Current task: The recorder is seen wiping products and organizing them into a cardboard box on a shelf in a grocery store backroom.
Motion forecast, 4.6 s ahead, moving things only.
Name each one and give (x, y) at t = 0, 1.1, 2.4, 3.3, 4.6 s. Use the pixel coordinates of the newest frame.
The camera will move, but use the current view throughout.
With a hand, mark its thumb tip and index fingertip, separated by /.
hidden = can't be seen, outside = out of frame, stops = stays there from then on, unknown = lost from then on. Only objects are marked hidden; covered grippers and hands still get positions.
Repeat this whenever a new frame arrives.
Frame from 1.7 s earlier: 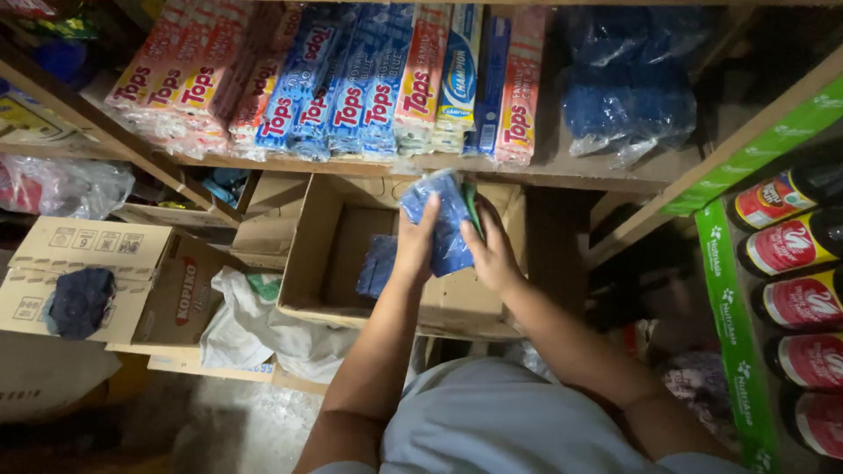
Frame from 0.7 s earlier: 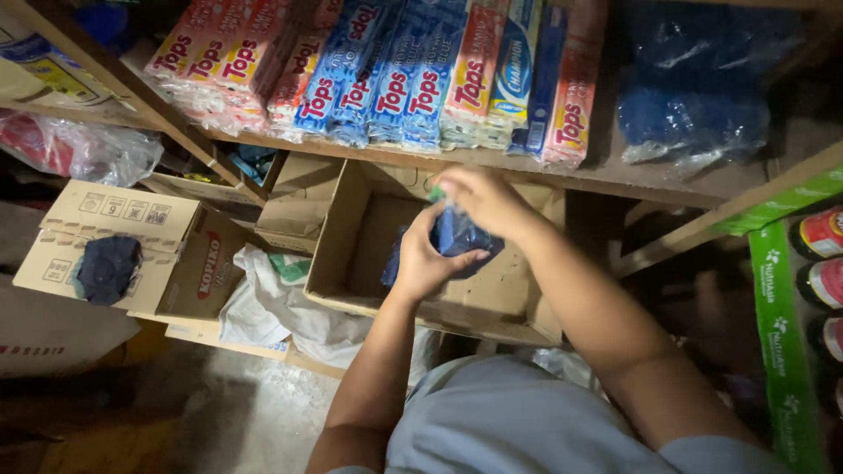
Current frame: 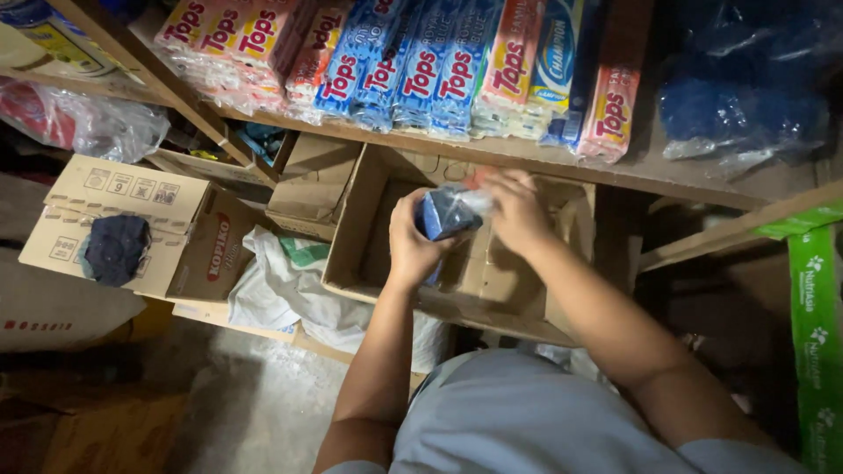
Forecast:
blue soap pack in clear plastic: (448, 213) (396, 213) (445, 213) (438, 201) (487, 213)
round orange and green rag: (485, 179) (442, 170) hidden (449, 230) (449, 230)
left hand: (461, 235)/(430, 194) (414, 225)/(367, 199) (463, 229)/(435, 187) (464, 218)/(423, 179) (507, 239)/(527, 208)
right hand: (493, 200)/(476, 176) (460, 182)/(455, 167) (506, 189)/(513, 180) (480, 207)/(477, 199) (542, 195)/(512, 205)

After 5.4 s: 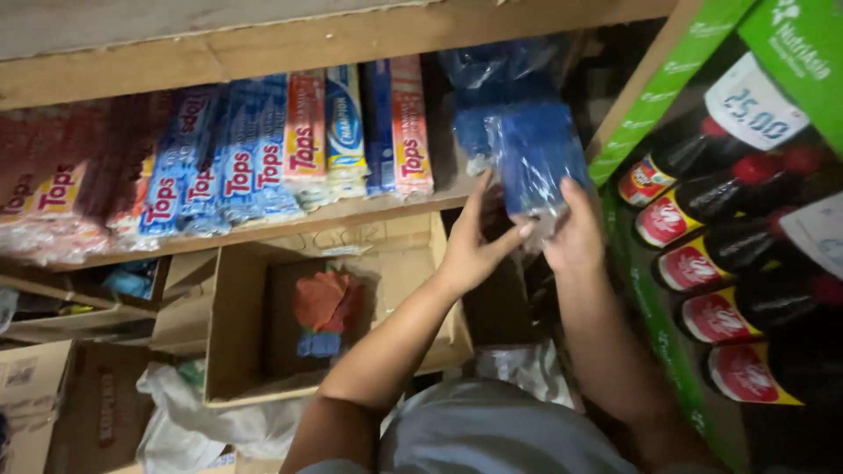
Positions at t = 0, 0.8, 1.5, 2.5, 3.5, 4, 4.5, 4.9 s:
blue soap pack in clear plastic: (537, 161) (545, 125) stops
blue soap pack in clear plastic: (319, 341) (319, 341) (319, 341) (307, 323) (338, 316) (316, 307) (351, 305) (349, 313)
round orange and green rag: (328, 300) (328, 300) (301, 298) (314, 294) (339, 262) (390, 290) (385, 266) (367, 259)
left hand: (527, 231)/(489, 170) (521, 222)/(522, 174) (253, 311)/(232, 299) (287, 304)/(310, 297) (353, 324)/(321, 286) (338, 303)/(289, 293) (357, 312)/(318, 284) (311, 291)/(353, 278)
right hand: (569, 182)/(547, 162) (509, 194)/(540, 157) (310, 336)/(287, 296) (305, 324)/(287, 278) (356, 270)/(335, 251) (394, 285)/(404, 304) (357, 275)/(357, 261) (348, 270)/(350, 254)

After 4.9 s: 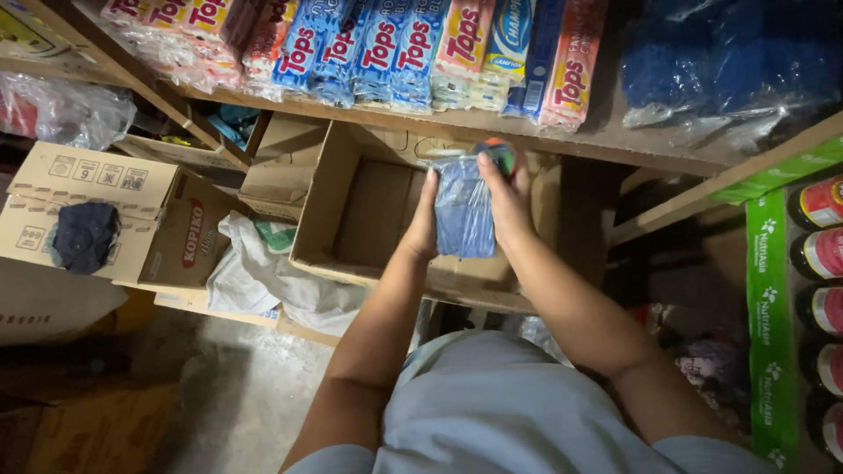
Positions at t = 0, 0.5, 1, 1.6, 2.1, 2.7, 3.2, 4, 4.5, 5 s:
blue soap pack in clear plastic: (464, 207) (466, 212) (454, 212) (440, 195) (436, 185) (407, 193) (422, 187) (413, 188) (423, 185) (425, 184)
round orange and green rag: (498, 158) (481, 157) (443, 166) (445, 201) (491, 170) (417, 199) (497, 197) (471, 197) (472, 203) (496, 167)
left hand: (432, 173)/(472, 174) (432, 180)/(480, 183) (418, 176)/(465, 165) (402, 165)/(459, 163) (382, 159)/(425, 145) (385, 163)/(420, 159) (375, 164)/(407, 151) (361, 172)/(404, 150) (381, 179)/(408, 161) (369, 178)/(396, 158)
right hand: (482, 160)/(485, 146) (486, 175)/(507, 128) (443, 191)/(436, 154) (459, 229)/(442, 201) (507, 187)/(497, 161) (438, 232)/(413, 207) (514, 213)/(495, 196) (470, 188)/(459, 195) (446, 207)/(456, 182) (466, 179)/(481, 158)

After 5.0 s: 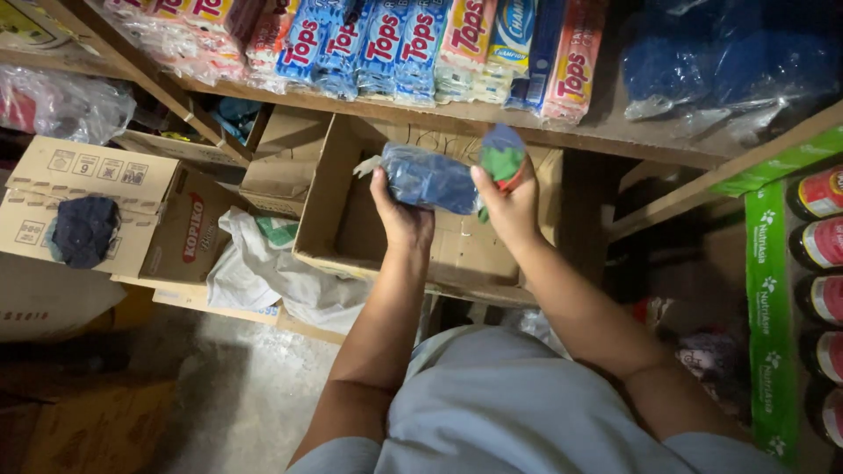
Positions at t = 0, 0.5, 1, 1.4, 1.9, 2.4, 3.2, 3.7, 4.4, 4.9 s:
blue soap pack in clear plastic: (429, 179) (417, 191) (428, 185) (431, 202) (430, 192) (411, 187) (452, 194) (565, 158) (674, 67) (680, 49)
round orange and green rag: (502, 161) (429, 195) (470, 156) (430, 169) (473, 155) (443, 197) (493, 222) (519, 235) stops
left hand: (374, 172)/(400, 153) (382, 174)/(415, 164) (369, 172)/(402, 157) (396, 176)/(417, 161) (454, 219)/(420, 162) (451, 203)/(405, 158) (481, 226)/(449, 169) (583, 229)/(565, 161) (691, 101)/(657, 31) (700, 69)/(661, 15)
right hand: (471, 174)/(486, 152) (423, 230)/(403, 201) (484, 170)/(476, 175) (445, 193)/(422, 157) (475, 159)/(463, 147) (457, 231)/(429, 206) (503, 187)/(465, 217) (639, 189)/(614, 146) (685, 116)/(746, 59) (736, 92)/(826, 38)

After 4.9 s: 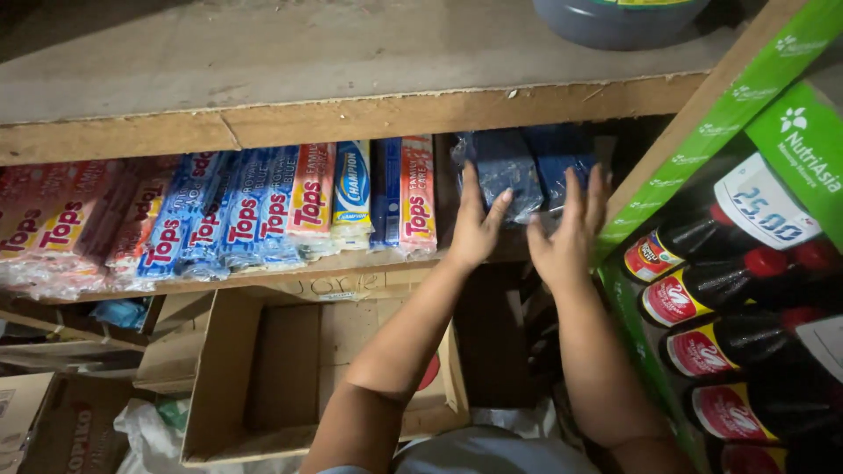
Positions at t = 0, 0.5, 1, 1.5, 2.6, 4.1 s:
pink Tops detergent bar bundle: (418, 190) (418, 190) (418, 190) (415, 180) (417, 262) (262, 375)
left hand: (509, 195)/(469, 161) (515, 212)/(476, 174) (423, 309)/(408, 275) (389, 335)/(377, 308) (409, 297)/(419, 294) (253, 446)/(225, 426)
right hand: (535, 212)/(569, 172) (524, 236)/(544, 182) (424, 267)/(439, 229) (405, 240)/(422, 199) (454, 289)/(459, 266) (277, 356)/(272, 354)

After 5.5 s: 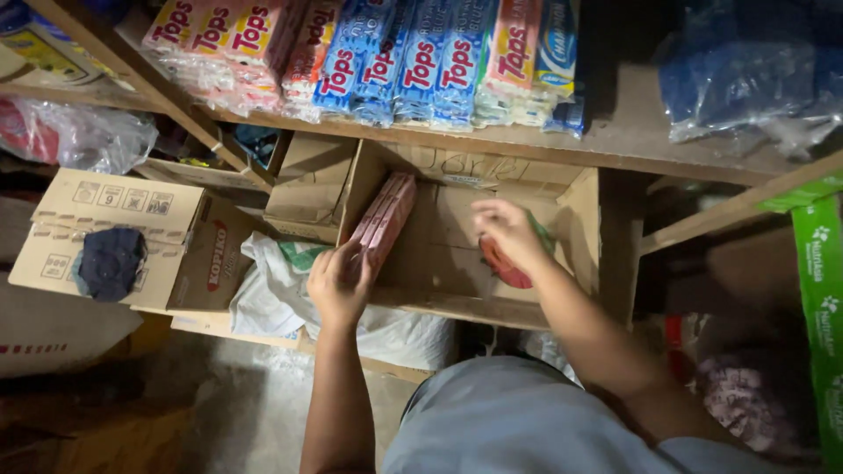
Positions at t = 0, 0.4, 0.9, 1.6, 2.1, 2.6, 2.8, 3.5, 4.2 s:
pink Tops detergent bar bundle: (381, 226) (384, 228) (391, 225) (398, 215) (396, 217) (399, 226) (398, 226) (390, 225) (383, 217)
long dark blue detergent bar: (577, 79) (577, 79) (577, 79) (577, 79) (577, 79) (577, 79) (577, 79) (577, 79) (564, 135)
left hand: (365, 255)/(356, 242) (351, 255)/(324, 242) (365, 251)/(331, 250) (378, 232)/(358, 225) (375, 235)/(356, 228) (375, 262)/(358, 252) (378, 258)/(359, 251) (388, 250)/(371, 228) (399, 251)/(384, 239)
right hand: (477, 223)/(472, 210) (552, 137)/(585, 105) (540, 127)/(568, 109) (536, 124)/(557, 105) (547, 128)/(567, 113) (549, 126)/(583, 91) (555, 123)/(588, 84) (569, 134)/(572, 131) (558, 161)/(556, 162)

